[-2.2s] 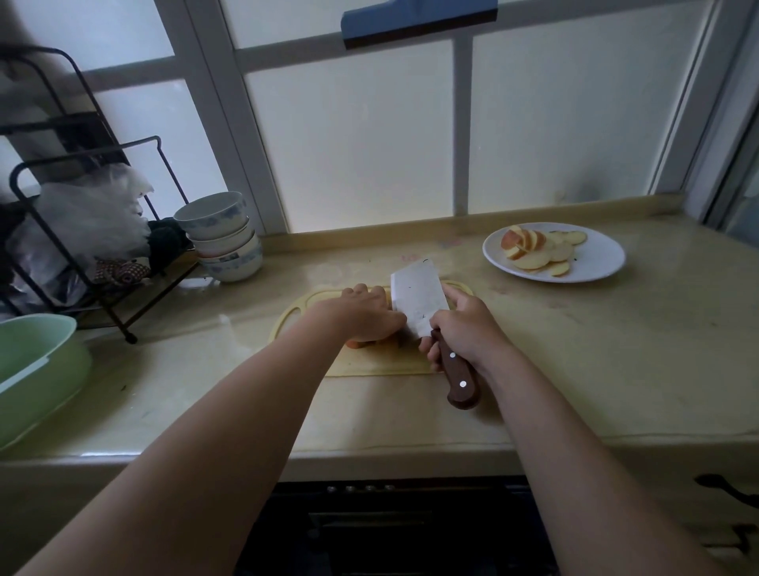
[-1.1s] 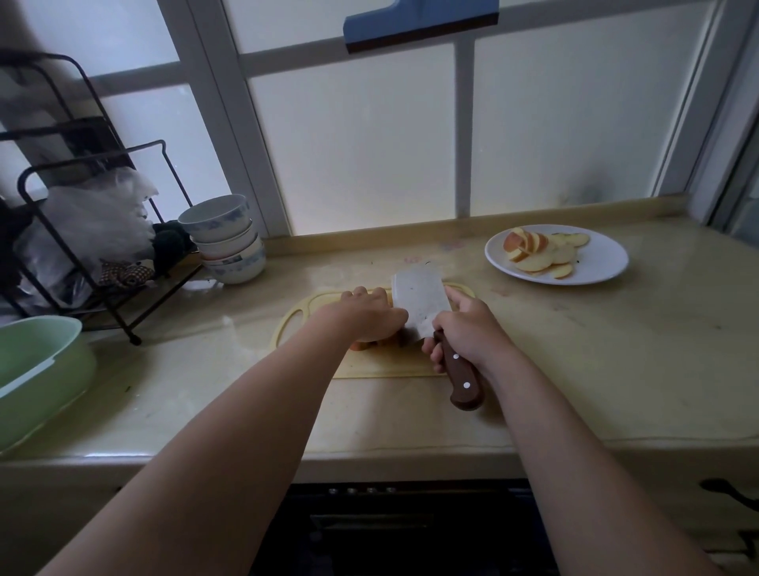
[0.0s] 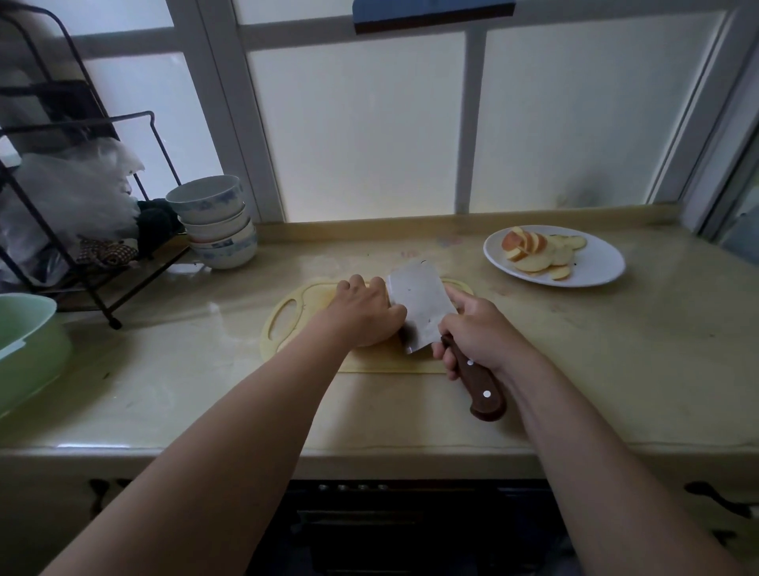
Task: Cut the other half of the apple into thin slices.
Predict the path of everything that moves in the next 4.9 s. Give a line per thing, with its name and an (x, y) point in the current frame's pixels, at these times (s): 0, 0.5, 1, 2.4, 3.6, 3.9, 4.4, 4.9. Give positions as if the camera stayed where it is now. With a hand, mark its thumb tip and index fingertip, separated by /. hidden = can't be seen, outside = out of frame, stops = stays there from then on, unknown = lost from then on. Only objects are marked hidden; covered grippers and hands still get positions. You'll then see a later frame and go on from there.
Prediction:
cleaver with brown wooden handle: (434, 323) (416, 311) (410, 313) (426, 317) (429, 315) (430, 314) (429, 316) (433, 323)
right hand: (448, 329)/(420, 288) (426, 316)/(407, 281) (421, 319)/(392, 296) (440, 324)/(423, 276) (443, 323)/(426, 279) (443, 323)/(429, 277) (441, 324)/(428, 277) (447, 331)/(425, 283)

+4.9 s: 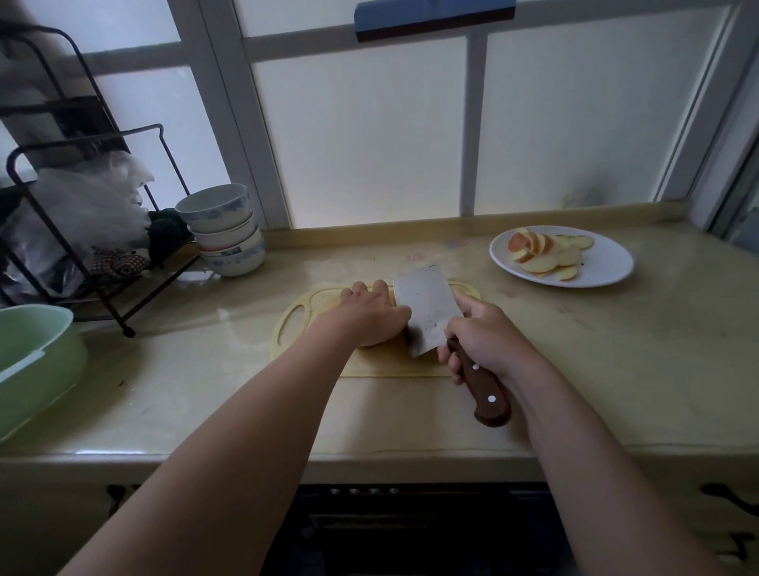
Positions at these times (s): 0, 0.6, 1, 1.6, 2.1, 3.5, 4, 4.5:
cleaver with brown wooden handle: (440, 327) (429, 324) (423, 321) (421, 320) (409, 312) (405, 316) (413, 319) (438, 310)
red apple half: (393, 340) (394, 340) (397, 343) (395, 344) (391, 344) (386, 346) (377, 335) (357, 307)
left hand: (399, 309)/(380, 299) (400, 308)/(379, 300) (403, 305)/(378, 303) (396, 310)/(375, 300) (390, 301)/(377, 300) (390, 298)/(367, 300) (387, 313)/(376, 305) (358, 318)/(358, 290)
right hand: (454, 334)/(431, 287) (445, 328)/(421, 286) (436, 324)/(427, 278) (434, 323)/(423, 279) (419, 318)/(420, 275) (414, 325)/(404, 284) (432, 325)/(415, 287) (457, 321)/(439, 278)

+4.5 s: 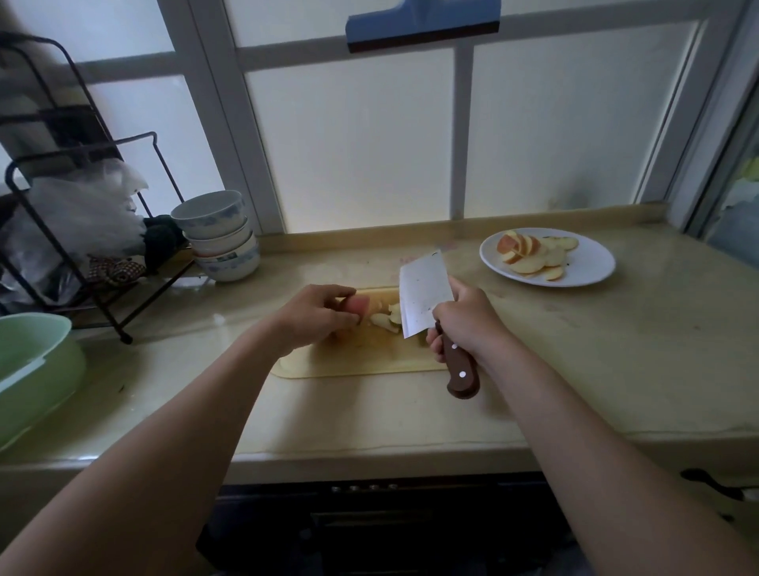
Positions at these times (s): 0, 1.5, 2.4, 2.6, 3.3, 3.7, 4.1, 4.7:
cleaver with brown wooden handle: (432, 311) (395, 314) (414, 323) (413, 320) (416, 317) (418, 316) (422, 318) (414, 309)
red apple half: (353, 310) (345, 319) (359, 329) stops
left hand: (355, 320)/(354, 293) (345, 333)/(345, 303) (372, 317)/(361, 311) (378, 321)/(357, 310) (379, 307)/(372, 299) (376, 314)/(363, 313) (375, 303)/(368, 306) (370, 317)/(363, 314)
right hand: (451, 321)/(432, 280) (416, 325)/(403, 274) (431, 332)/(409, 292) (429, 330)/(405, 292) (432, 327)/(408, 299) (428, 327)/(409, 298) (438, 328)/(409, 294) (430, 311)/(404, 280)

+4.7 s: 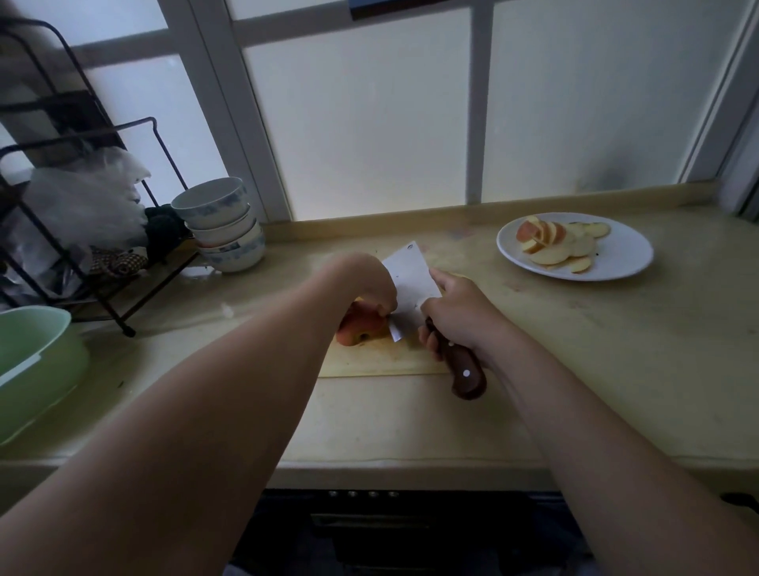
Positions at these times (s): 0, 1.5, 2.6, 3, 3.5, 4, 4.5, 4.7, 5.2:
cleaver with brown wooden handle: (419, 305) (419, 308) (416, 307) (414, 307) (392, 316) (413, 298) (419, 303) (421, 307) (418, 315)
right hand: (436, 309)/(409, 274) (436, 312)/(417, 265) (433, 312)/(410, 263) (433, 311)/(405, 266) (408, 318)/(378, 304) (430, 303)/(408, 259) (436, 313)/(415, 261) (437, 316)/(421, 265) (435, 325)/(407, 287)

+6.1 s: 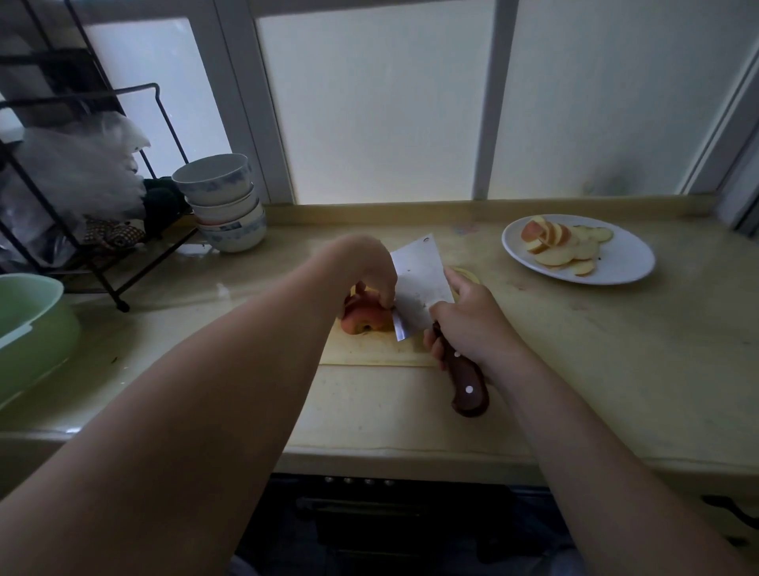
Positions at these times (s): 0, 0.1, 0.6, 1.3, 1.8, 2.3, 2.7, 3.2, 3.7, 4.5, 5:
cleaver with brown wooden handle: (427, 303) (427, 304) (419, 297) (399, 298) (421, 303) (424, 298) (421, 298) (419, 299) (425, 308) (397, 296) (400, 301)
right hand: (445, 314)/(420, 268) (446, 315)/(422, 267) (439, 308)/(421, 262) (411, 309)/(404, 265) (438, 310)/(414, 268) (442, 307)/(426, 254) (439, 308)/(422, 251) (437, 310)/(421, 254) (443, 314)/(423, 259) (412, 314)/(400, 259) (420, 308)/(390, 281)

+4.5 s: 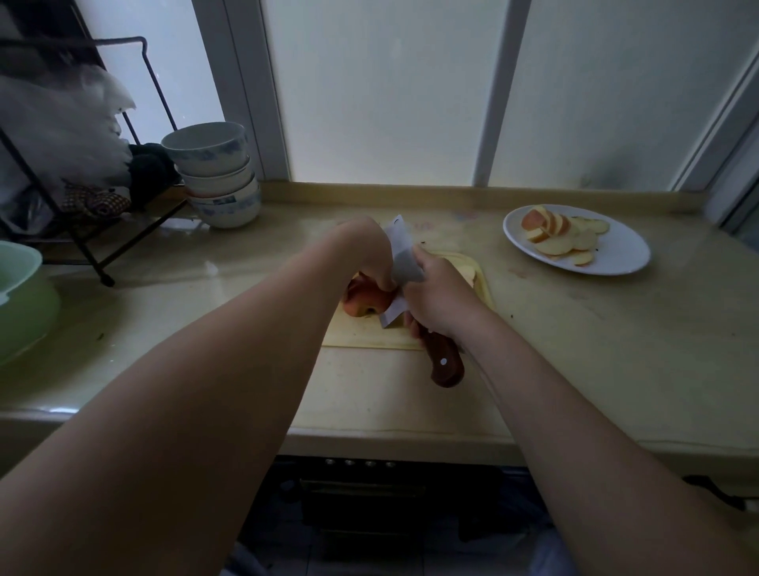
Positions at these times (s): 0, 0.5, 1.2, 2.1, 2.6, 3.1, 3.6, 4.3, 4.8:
cleaver with brown wooden handle: (403, 279) (408, 283) (426, 276) (430, 285) (423, 287) (399, 279) (414, 285) (421, 280) (420, 291)
right hand: (419, 297)/(407, 241) (428, 292)/(397, 263) (448, 289)/(429, 238) (452, 294)/(442, 234) (444, 300)/(436, 237) (414, 300)/(402, 246) (439, 294)/(406, 257) (444, 291)/(435, 225) (444, 303)/(433, 236)

